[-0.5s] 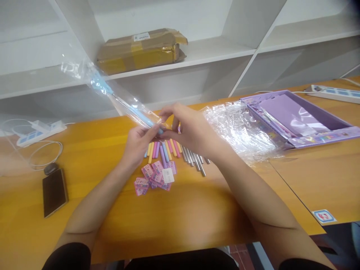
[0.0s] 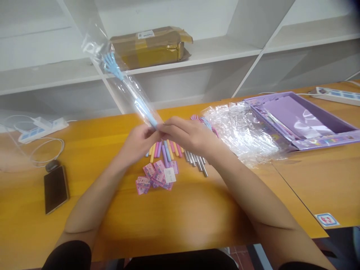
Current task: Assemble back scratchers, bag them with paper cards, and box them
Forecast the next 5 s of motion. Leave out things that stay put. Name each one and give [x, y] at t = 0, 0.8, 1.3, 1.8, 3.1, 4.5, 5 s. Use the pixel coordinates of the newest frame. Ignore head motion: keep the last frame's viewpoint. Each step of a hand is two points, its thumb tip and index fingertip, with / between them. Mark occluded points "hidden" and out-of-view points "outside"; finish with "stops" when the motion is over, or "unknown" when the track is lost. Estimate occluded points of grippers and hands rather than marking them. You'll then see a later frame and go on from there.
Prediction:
blue back scratcher with handle: [133, 94] [135, 92] [134, 92] [128, 90] [145, 94] [136, 95] [138, 94]
clear plastic sleeve bag: [123, 81] [124, 75] [126, 78] [122, 78] [139, 84] [121, 79] [126, 78]
left hand: [167, 132]/[166, 130] [156, 122]/[153, 114] [156, 122]/[153, 117] [153, 117]/[150, 111] [176, 138]/[158, 107] [166, 135]/[161, 134] [172, 141]/[154, 136]
right hand: [167, 134]/[157, 131] [160, 136]/[160, 136] [163, 137]/[162, 140] [169, 135]/[165, 132] [171, 123]/[177, 127] [163, 126]/[172, 123] [163, 128]/[177, 131]

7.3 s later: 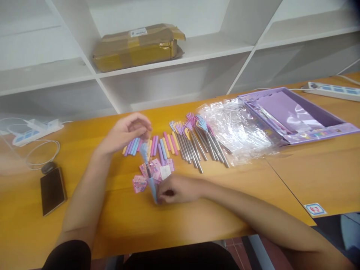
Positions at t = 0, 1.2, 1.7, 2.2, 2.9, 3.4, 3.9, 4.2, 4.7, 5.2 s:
blue back scratcher with handle: [150, 176] [152, 182] [153, 181] [157, 185] [162, 186] [163, 188] [156, 190] [156, 192] [164, 196] [165, 193]
clear plastic sleeve bag: [150, 171] [153, 178] [154, 178] [159, 181] [164, 182] [165, 184] [156, 187] [156, 189] [165, 191] [167, 189]
pink paper card with white back: [165, 172] [164, 166] [163, 165] [170, 154] [173, 164] [171, 158] [168, 155] [167, 156] [170, 156] [173, 153]
left hand: [149, 131]/[149, 126] [153, 140]/[159, 146] [153, 149]/[165, 142] [159, 151]/[172, 148] [162, 149]/[166, 150] [162, 148]/[165, 149] [166, 149]/[167, 149] [166, 147]/[164, 148] [163, 141]/[165, 148] [166, 145]/[167, 147]
right hand: [164, 197]/[163, 203] [168, 171]/[177, 171] [174, 167]/[169, 164] [174, 156]/[178, 152] [176, 165]/[176, 163] [174, 161]/[169, 161] [172, 161]/[173, 172] [172, 160]/[168, 165] [173, 162]/[168, 163] [179, 153]/[173, 157]

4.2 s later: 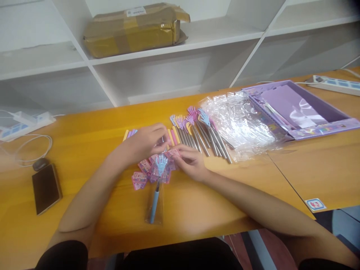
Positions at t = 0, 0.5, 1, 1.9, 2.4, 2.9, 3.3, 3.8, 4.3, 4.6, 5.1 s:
blue back scratcher with handle: [157, 191] [165, 195] [166, 191] [169, 190] [170, 192] [170, 193] [170, 193] [169, 188] [171, 181] [172, 193] [173, 194]
clear plastic sleeve bag: [157, 187] [166, 189] [168, 188] [171, 185] [171, 188] [171, 188] [171, 189] [170, 184] [172, 178] [174, 188] [175, 189]
pink paper card with white back: [172, 154] [175, 154] [178, 149] [176, 143] [174, 145] [171, 147] [170, 149] [170, 148] [173, 144] [170, 150] [170, 152]
left hand: [167, 143]/[164, 143] [163, 136]/[166, 143] [167, 140]/[168, 143] [175, 141]/[174, 140] [175, 141]/[173, 140] [172, 142]/[173, 140] [173, 143]/[173, 141] [172, 141]/[173, 139] [173, 139]/[172, 137] [173, 139]/[174, 138] [176, 144]/[175, 143]
right hand: [174, 157]/[169, 162] [175, 158]/[169, 159] [181, 149]/[174, 153] [184, 142]/[185, 139] [181, 145]/[174, 141] [179, 148]/[174, 145] [179, 150]/[172, 147] [178, 152]/[169, 150] [177, 150]/[175, 141] [171, 152]/[170, 151] [172, 152]/[170, 155]

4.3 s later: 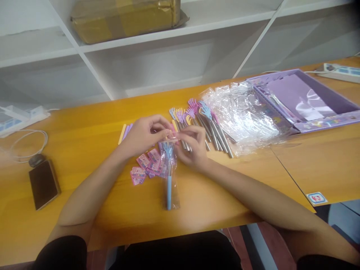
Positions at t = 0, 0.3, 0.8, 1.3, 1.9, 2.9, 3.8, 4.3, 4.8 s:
blue back scratcher with handle: [169, 177] [171, 189] [172, 190] [172, 192] [173, 194] [172, 197] [175, 202] [174, 200] [174, 198]
clear plastic sleeve bag: [170, 174] [173, 184] [173, 185] [173, 187] [174, 189] [173, 192] [176, 197] [176, 195] [175, 193]
pink paper card with white back: [172, 139] [169, 145] [168, 147] [168, 148] [167, 150] [166, 153] [169, 158] [169, 155] [168, 152]
left hand: [171, 133]/[171, 131] [171, 133]/[173, 132] [175, 138]/[174, 137] [173, 140]/[172, 140] [170, 144]/[171, 144] [167, 147]/[169, 147] [170, 151]/[169, 151] [173, 151]/[167, 149] [172, 153]/[166, 149]
right hand: [176, 145]/[174, 135] [170, 147]/[169, 145] [171, 147]/[169, 150] [170, 149]/[169, 152] [169, 151]/[172, 155] [170, 156]/[168, 155] [172, 149]/[179, 158] [174, 148]/[176, 156] [173, 147]/[174, 155]

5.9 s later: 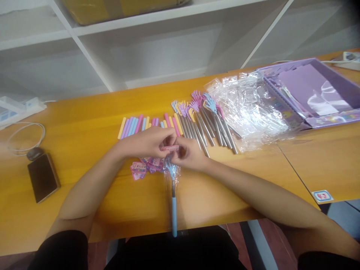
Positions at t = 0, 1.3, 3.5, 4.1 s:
blue back scratcher with handle: [174, 197] [171, 182] [286, 94] [287, 97]
clear plastic sleeve bag: [174, 191] [171, 178] [284, 92] [286, 95]
pink paper card with white back: [170, 149] [174, 138] hidden hidden
left hand: [174, 151]/[167, 148] [176, 142]/[169, 137] [206, 215]/[211, 218] [205, 214]/[210, 217]
right hand: [172, 155]/[175, 153] [181, 136]/[180, 141] [316, 80]/[313, 70] [214, 120]/[213, 122]

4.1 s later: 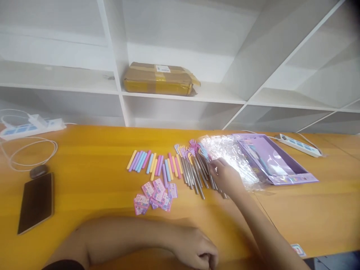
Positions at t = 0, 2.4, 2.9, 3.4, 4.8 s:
metal rod with blue claw: [214, 171] [229, 168] [227, 168] [232, 167] [181, 183]
light blue handle grip: [141, 161] [141, 161] [141, 161] [149, 167] [154, 202]
left hand: [206, 268]/outside [140, 174]/[148, 149] [139, 175]/[149, 152] [142, 179]/[152, 150] [152, 199]/[159, 196]
right hand: [211, 166]/[210, 167] [227, 171]/[226, 171] [225, 170]/[224, 170] [230, 167]/[227, 172] [189, 176]/[185, 181]

